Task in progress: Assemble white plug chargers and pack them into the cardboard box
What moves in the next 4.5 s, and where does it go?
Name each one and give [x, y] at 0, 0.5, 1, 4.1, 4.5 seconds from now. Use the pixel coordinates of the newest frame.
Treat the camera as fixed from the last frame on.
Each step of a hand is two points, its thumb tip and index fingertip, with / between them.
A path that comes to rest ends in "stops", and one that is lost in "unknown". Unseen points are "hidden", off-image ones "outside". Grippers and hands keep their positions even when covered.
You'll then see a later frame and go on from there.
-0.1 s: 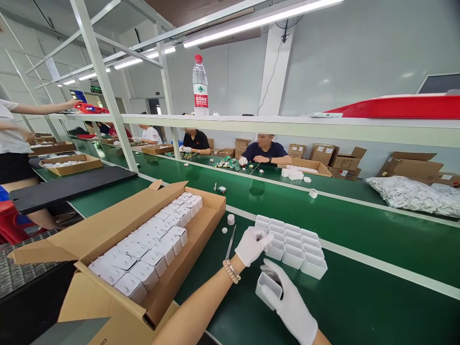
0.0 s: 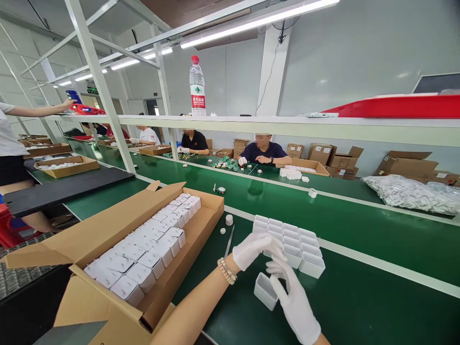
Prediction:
green circuit board with white plug cover: [220, 190] [220, 190] [220, 190] [318, 256] [370, 249]
left hand: [280, 247]/[284, 246] [287, 262]/[306, 256] [277, 261]/[305, 253] [285, 243]/[295, 278] [291, 268]/[305, 288]
right hand: [271, 273]/[271, 260] [283, 271]/[280, 272] [280, 272]/[277, 274] [298, 265]/[300, 241] [334, 258]/[320, 257]

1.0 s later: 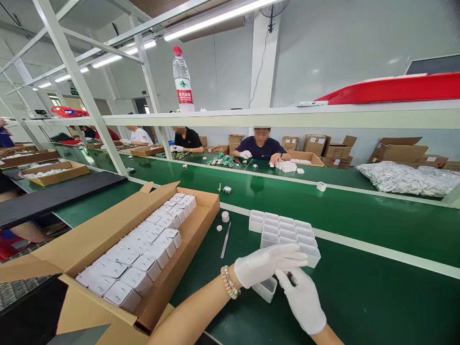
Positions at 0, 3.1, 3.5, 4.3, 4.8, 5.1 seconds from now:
green circuit board with white plug cover: [226, 189] [304, 251] [346, 243] [312, 273] [306, 255] [290, 235]
left hand: [271, 258]/[298, 247] [279, 238]/[290, 272] [284, 264]/[300, 281] [297, 307]/[308, 277] [291, 273]/[296, 239] [279, 239]/[279, 214]
right hand: [276, 267]/[273, 269] [292, 260]/[294, 235] [326, 250]/[313, 250] [300, 276]/[278, 267] [297, 255]/[285, 246] [284, 270]/[280, 246]

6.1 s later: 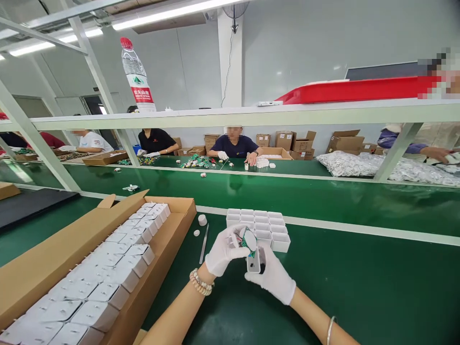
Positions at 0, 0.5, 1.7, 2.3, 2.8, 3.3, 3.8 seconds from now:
white plastic charger shell: [253, 262] [273, 247] [284, 242] stops
green circuit board with white plug cover: [246, 241] [259, 268] [264, 275] stops
left hand: [251, 253]/[249, 229] [267, 290]/[268, 247] [273, 285]/[280, 257] [275, 293]/[279, 257] [274, 291]/[278, 255] [273, 289]/[278, 255] [276, 289]/[280, 260]
right hand: [248, 277]/[250, 248] [257, 275]/[262, 245] [259, 281]/[262, 248] [257, 284]/[263, 249] [255, 285]/[263, 249] [255, 286]/[263, 250] [260, 278]/[264, 249]

